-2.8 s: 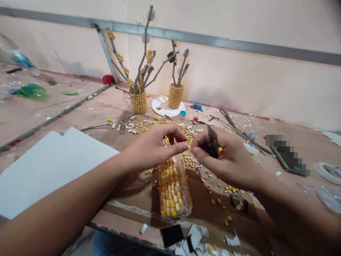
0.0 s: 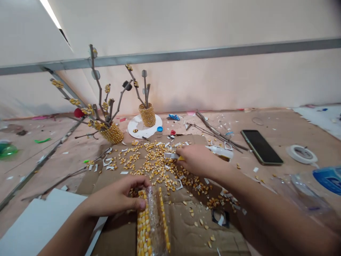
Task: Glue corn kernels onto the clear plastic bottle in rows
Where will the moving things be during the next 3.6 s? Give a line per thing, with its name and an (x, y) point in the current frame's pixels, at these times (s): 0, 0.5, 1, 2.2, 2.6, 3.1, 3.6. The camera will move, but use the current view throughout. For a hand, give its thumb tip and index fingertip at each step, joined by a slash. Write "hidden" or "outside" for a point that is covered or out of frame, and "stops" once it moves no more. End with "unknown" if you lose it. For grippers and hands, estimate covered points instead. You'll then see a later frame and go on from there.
clear plastic bottle partly covered in corn kernels: (152, 224) (148, 219) (150, 202) (167, 248) (171, 243) (173, 242) (175, 241)
yellow utility knife: (177, 156) (160, 183) (180, 181) (184, 180) stops
small white glue bottle: (221, 151) (221, 151) (221, 151) hidden (199, 198) (200, 197) (199, 201)
left hand: (149, 207)/(150, 194) (138, 222)/(151, 185) (136, 211)/(149, 178) (168, 225)/(174, 206) (174, 221)/(178, 207) stops
right hand: (180, 161)/(181, 159) (165, 190)/(170, 186) (178, 188)/(181, 184) unknown

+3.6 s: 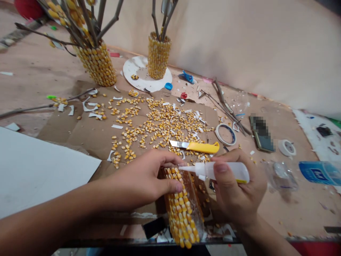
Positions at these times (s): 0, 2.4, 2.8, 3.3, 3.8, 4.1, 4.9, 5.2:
small white glue bottle: (222, 171) (236, 177) (235, 176) (233, 176) (234, 177) (233, 177) (230, 178) (230, 177)
left hand: (187, 188)/(185, 175) (186, 188)/(186, 172) (185, 187)/(186, 171) (185, 188)/(186, 172) (186, 188)/(185, 173) (184, 189)/(184, 175) (184, 189)/(176, 179) (183, 188)/(175, 179)
right hand: (213, 162)/(213, 166) (223, 168)/(223, 172) (222, 168)/(224, 171) (221, 169)/(220, 173) stops

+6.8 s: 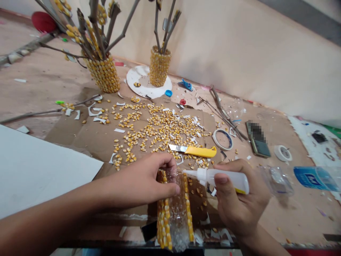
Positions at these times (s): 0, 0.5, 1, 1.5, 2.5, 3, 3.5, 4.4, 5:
clear plastic bottle partly covered in corn kernels: (175, 211) (174, 211) (174, 212) (177, 210) (177, 209) (176, 208) (170, 204) stops
yellow utility knife: (193, 151) (193, 151) (193, 151) (193, 151) (193, 151) (193, 151) (193, 151) (188, 152) (199, 138)
small white glue bottle: (222, 180) (222, 184) (220, 183) (216, 192) (219, 194) (216, 172) (248, 139) (229, 138) (229, 138)
left hand: (179, 189)/(173, 179) (179, 189)/(173, 179) (179, 188)/(173, 179) (181, 196)/(177, 177) (179, 199)/(176, 177) (180, 199)/(175, 176) (170, 199)/(173, 171) (148, 140)/(150, 145) (149, 143)/(148, 148)
right hand: (215, 172)/(216, 175) (213, 176)/(215, 178) (212, 176)/(214, 175) (209, 193)/(212, 180) (210, 187)/(214, 185) (210, 159)/(211, 171) (247, 143)/(238, 136) (196, 153)/(194, 149) (198, 144)/(202, 145)

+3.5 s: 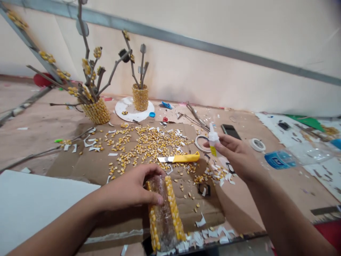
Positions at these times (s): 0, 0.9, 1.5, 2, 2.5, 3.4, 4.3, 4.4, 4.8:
yellow utility knife: (180, 159) (176, 161) (178, 147) (182, 145) (179, 136) (168, 133) (162, 146) (161, 147) (167, 151)
small white glue bottle: (214, 141) (204, 143) stops
left hand: (162, 204)/(164, 180) (140, 158)/(143, 162) (141, 160)/(141, 165) (148, 157)/(149, 161) (150, 156)/(147, 159) (152, 156)/(150, 159) (152, 160)/(159, 158) (152, 162)/(159, 160) (156, 160)/(150, 159)
right hand: (213, 144)/(209, 140) (183, 161)/(181, 158) (180, 153)/(184, 153) (182, 151)/(184, 151) (180, 145)/(175, 143) (168, 143)/(164, 142) (162, 159)/(164, 157) (163, 160)/(164, 158) (157, 157)/(164, 158)

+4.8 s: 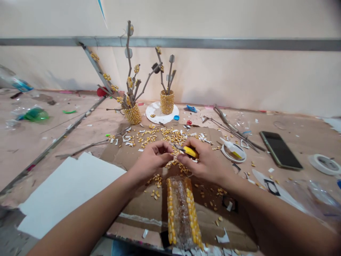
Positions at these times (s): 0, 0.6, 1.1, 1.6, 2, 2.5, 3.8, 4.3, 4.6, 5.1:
clear plastic bottle partly covered in corn kernels: (183, 213) (183, 213) (183, 213) (183, 213) (183, 213) (190, 211) (192, 211) (193, 209) (191, 207) (183, 209)
yellow utility knife: (188, 151) (182, 158) (194, 140) (188, 165) (188, 155) (183, 161) (182, 155) (183, 147) (193, 133) (193, 136)
yellow corn kernel: (175, 156) (171, 157) (168, 158) (174, 163) hidden hidden hidden hidden hidden hidden
left hand: (178, 158)/(172, 156) (175, 159)/(168, 158) (173, 163)/(168, 161) (178, 167)/(173, 165) (167, 179)/(177, 169) (172, 188)/(175, 188) (179, 188)/(178, 189) (178, 185)/(180, 185) (175, 184)/(180, 179) (164, 183)/(170, 175)
right hand: (178, 155)/(185, 157) (179, 162)/(190, 164) (190, 142)/(199, 152) (183, 165)/(172, 165) (179, 165)/(180, 168) (181, 178)/(185, 179) (180, 183)/(184, 168) (178, 169)/(184, 162) (186, 143)/(195, 145) (187, 141)/(194, 145)

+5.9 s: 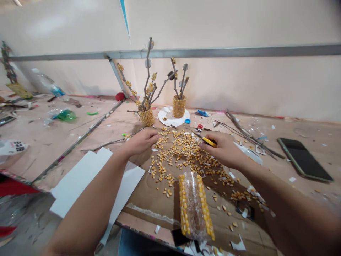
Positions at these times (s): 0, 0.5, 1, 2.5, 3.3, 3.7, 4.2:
yellow utility knife: (205, 139) (208, 137) (209, 137) (198, 158) (204, 166) (208, 159) (205, 151)
yellow corn kernel: hidden hidden hidden hidden (191, 157) (192, 159) (197, 167)
left hand: (159, 138)/(153, 144) (157, 143)/(159, 146) (161, 146)/(161, 150) (188, 150)/(184, 157) (197, 156)/(193, 161) (198, 160)/(191, 163) (179, 180)/(186, 176)
right hand: (198, 144)/(207, 149) (200, 142)/(208, 147) (202, 141)/(210, 147) (191, 161)/(204, 166) (198, 162)/(191, 159) (196, 161)/(192, 164) (198, 167)/(200, 171)

